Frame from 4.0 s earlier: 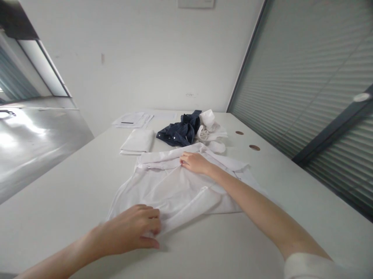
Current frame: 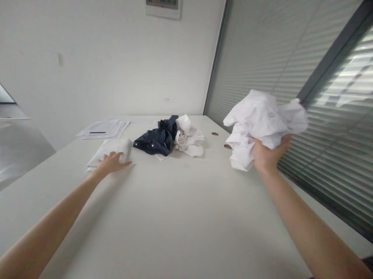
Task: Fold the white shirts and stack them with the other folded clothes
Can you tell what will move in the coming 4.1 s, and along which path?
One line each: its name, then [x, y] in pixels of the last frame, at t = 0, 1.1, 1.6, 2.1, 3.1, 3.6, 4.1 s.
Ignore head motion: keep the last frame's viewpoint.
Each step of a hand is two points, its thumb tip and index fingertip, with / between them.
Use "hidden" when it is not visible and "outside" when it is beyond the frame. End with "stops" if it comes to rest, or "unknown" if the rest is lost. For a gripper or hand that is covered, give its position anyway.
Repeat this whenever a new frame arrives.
white shirt: [262, 126] [178, 133] stops
white shirt: [111, 153] [94, 165] [95, 179] [75, 201] [152, 207] [158, 201] [162, 201]
left hand: [131, 162]/[122, 152] [101, 167]/[90, 161] [100, 188]/[94, 176] [136, 196]/[143, 181] [127, 194]/[140, 184] [70, 218]/[82, 196] [109, 207]/[116, 198]
right hand: [254, 130]/[263, 121] [166, 134]/[172, 120] [131, 186]/[129, 184] [137, 168]/[133, 175] [179, 214]/[170, 202] [235, 187]/[240, 191] [223, 190]/[224, 193]

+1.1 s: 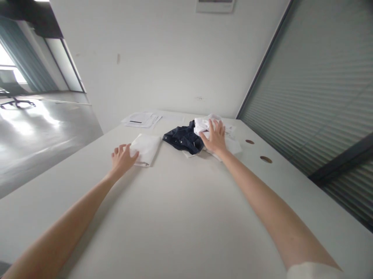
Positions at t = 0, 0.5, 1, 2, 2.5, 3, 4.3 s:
white shirt: [144, 149] [145, 160] [153, 175] [199, 199] [200, 196] [201, 197] [182, 205]
left hand: [139, 151]/[131, 145] [136, 169]/[133, 158] [170, 184]/[178, 173] [160, 180]/[173, 174] [115, 187]/[124, 172] [143, 187]/[148, 181] [117, 268]/[131, 262]
right hand: [200, 133]/[208, 120] [163, 175]/[160, 172] [175, 160]/[167, 165] [204, 214]/[196, 200] [277, 207]/[283, 214] [260, 206]/[260, 210] [185, 167]/[187, 157]

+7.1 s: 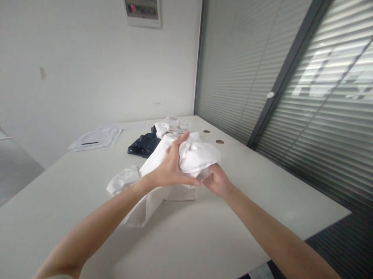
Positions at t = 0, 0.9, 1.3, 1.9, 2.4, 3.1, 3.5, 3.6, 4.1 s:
white shirt: [172, 170] [223, 172] [192, 148] [173, 133] [177, 131] [137, 138] [82, 151] [72, 153] [59, 153]
navy buttoned garment: [144, 144] [144, 144] [144, 144] [144, 144] [145, 142] [106, 157] [40, 190] [26, 197] [12, 203]
right hand: [203, 159]/[191, 151] [221, 156]/[206, 153] unknown

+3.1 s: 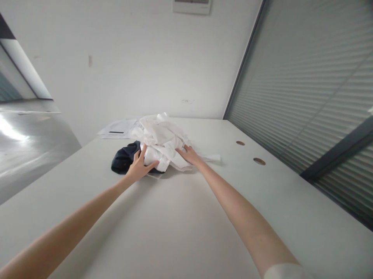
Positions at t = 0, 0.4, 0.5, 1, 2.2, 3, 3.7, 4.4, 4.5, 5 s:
white shirt: [163, 141] [104, 148] [94, 148] [82, 145] [71, 169] stops
navy buttoned garment: [127, 158] [57, 183] [44, 188] [31, 191] [30, 201] stops
left hand: [157, 162]/[144, 144] [109, 175]/[89, 159] [102, 176]/[80, 160] [91, 174]/[72, 163] [166, 222]/[158, 234] [173, 241]/[182, 215] unknown
right hand: [176, 149]/[181, 145] [133, 157]/[140, 148] [126, 157]/[133, 148] [122, 152]/[129, 142] [232, 224]/[244, 234] [226, 237]/[216, 211] unknown

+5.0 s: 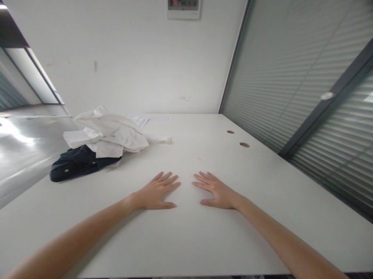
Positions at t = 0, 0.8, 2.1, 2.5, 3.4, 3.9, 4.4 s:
white shirt: [109, 133] [109, 133] [170, 169] [167, 168] [161, 174] [158, 169] [196, 155]
left hand: [174, 207]/[181, 184] [121, 113]/[110, 110] [137, 150]/[142, 150] [137, 157]/[139, 157] [166, 185]/[166, 188] [162, 181]/[159, 163] [181, 168]/[171, 165]
right hand: [201, 202]/[193, 183] [208, 191]/[222, 195] [229, 196]/[222, 184] [223, 197]/[233, 200] [160, 167]/[146, 172] [172, 142]/[175, 141] [241, 108]/[242, 115]

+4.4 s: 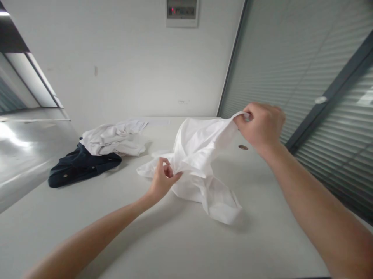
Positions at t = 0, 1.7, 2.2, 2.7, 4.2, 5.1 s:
white shirt: [197, 159] [194, 144] [195, 90] [202, 112] [192, 177] [194, 175]
left hand: [181, 171]/[171, 168] [160, 125]/[162, 124] [155, 69]/[133, 7] [144, 73]/[133, 0] [179, 148]/[179, 144] [171, 147]/[172, 145]
right hand: [239, 113]/[241, 119] [227, 136]/[228, 118] unknown

